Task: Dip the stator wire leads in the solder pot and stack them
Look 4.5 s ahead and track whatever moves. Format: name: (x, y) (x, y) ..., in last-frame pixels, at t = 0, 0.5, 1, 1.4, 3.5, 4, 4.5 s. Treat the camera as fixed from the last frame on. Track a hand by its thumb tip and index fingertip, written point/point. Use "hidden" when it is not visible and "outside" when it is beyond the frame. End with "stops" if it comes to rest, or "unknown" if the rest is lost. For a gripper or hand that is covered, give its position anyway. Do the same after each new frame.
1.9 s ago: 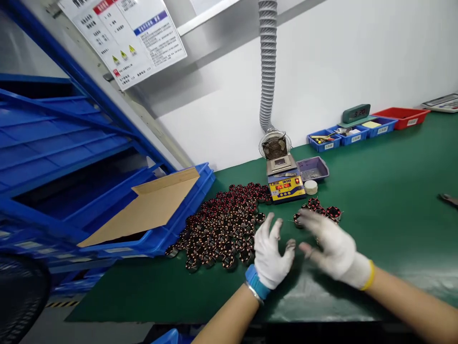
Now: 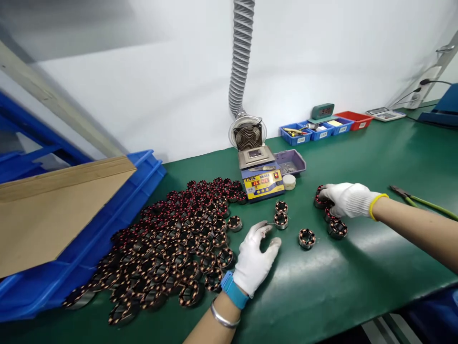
copper-wound stator ring: (337, 228) (337, 228) (337, 228) (337, 228) (340, 233) (320, 247) hidden
left hand: (274, 239)/(273, 229) (269, 233)/(269, 227) (268, 228)/(266, 226) (269, 231)/(268, 228) (274, 237)/(269, 228) (271, 240)/(265, 224) (261, 237)/(257, 223)
right hand: (335, 209)/(324, 200) (344, 202)/(333, 178) (356, 206)/(346, 192) (339, 209)/(321, 199) (349, 251)/(338, 228) (327, 244)/(313, 232) unknown

